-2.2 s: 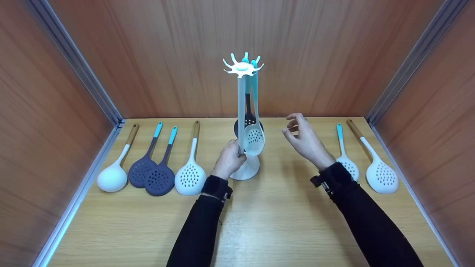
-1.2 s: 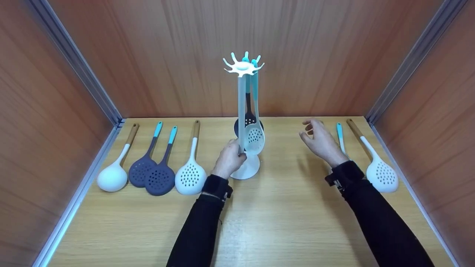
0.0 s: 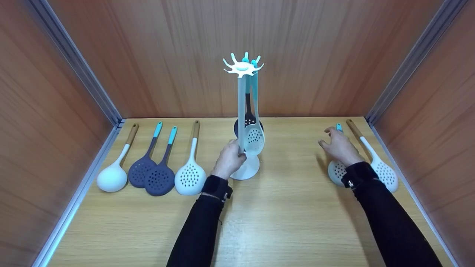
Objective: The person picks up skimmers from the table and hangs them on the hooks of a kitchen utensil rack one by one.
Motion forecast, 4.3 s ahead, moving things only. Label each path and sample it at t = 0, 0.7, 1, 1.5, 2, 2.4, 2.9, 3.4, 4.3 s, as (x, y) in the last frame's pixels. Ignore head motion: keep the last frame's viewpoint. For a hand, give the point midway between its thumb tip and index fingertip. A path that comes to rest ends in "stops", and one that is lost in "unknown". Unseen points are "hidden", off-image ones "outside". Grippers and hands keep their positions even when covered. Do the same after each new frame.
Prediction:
white skimmer with teal handle: (343, 153) (343, 153) (343, 153) (343, 153) (343, 153) (341, 152) (339, 152) (339, 150) (336, 144)
right hand: (320, 136) (333, 141) (336, 144) (338, 147) (338, 154) (338, 153) (335, 149) (334, 146) (330, 143)

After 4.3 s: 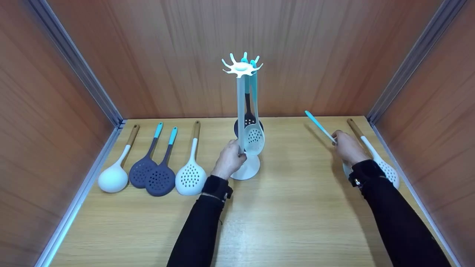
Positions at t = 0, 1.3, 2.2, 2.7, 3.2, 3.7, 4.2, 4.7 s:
white skimmer with teal handle: (336, 144) (329, 136) (324, 133) (321, 131) (317, 128) (313, 125) (308, 123) (304, 120)
right hand: (330, 143) (324, 134) (319, 131) (315, 128) (312, 124) (308, 122) (304, 120) (301, 116)

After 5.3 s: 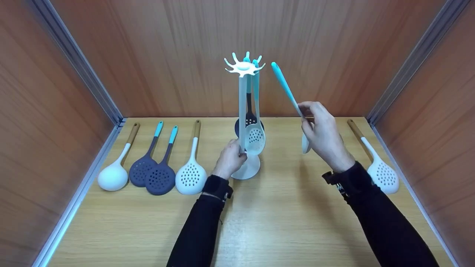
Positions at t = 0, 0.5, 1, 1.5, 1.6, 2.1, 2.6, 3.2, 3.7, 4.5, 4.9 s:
white skimmer with teal handle: (301, 116) (299, 114) (298, 114) (295, 115) (294, 116) (290, 116) (285, 117) (279, 120) (271, 121) (264, 122) (263, 122)
right hand: (298, 112) (295, 110) (293, 109) (291, 111) (290, 111) (286, 114) (282, 117) (276, 120) (268, 123) (262, 127) (263, 127)

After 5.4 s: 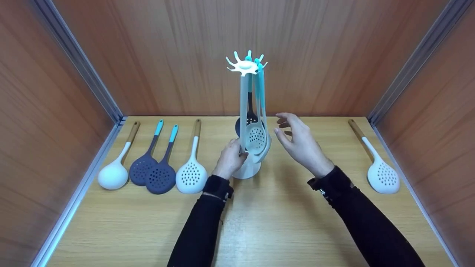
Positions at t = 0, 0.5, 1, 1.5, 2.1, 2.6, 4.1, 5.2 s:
right hand: (273, 123) (282, 122) (291, 124) (300, 125) (311, 128) (320, 131) (344, 135) (352, 142)

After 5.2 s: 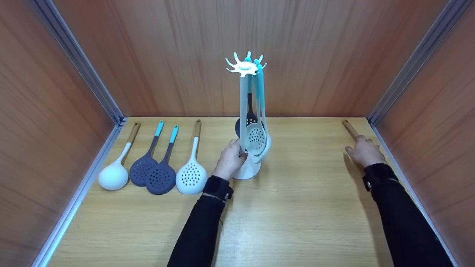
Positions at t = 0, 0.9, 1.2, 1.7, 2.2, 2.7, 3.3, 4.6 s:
white skimmer with wooden handle: (372, 154) (364, 154) (362, 153) (358, 153) (355, 155) (354, 155) (352, 152) (343, 143)
right hand: (352, 143) (347, 147) (346, 148) (345, 151) (346, 152) (346, 152) (343, 149) (332, 137)

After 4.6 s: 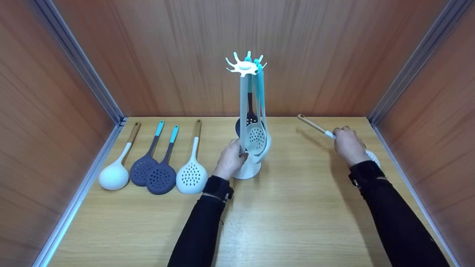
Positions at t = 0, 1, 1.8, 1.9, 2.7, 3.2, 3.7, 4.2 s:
white skimmer with wooden handle: (343, 143) (335, 136) (327, 133) (326, 133) (319, 130) (316, 128) (313, 126) (310, 125)
right hand: (333, 137) (323, 130) (318, 127) (317, 127) (312, 125) (310, 123) (308, 121) (305, 121)

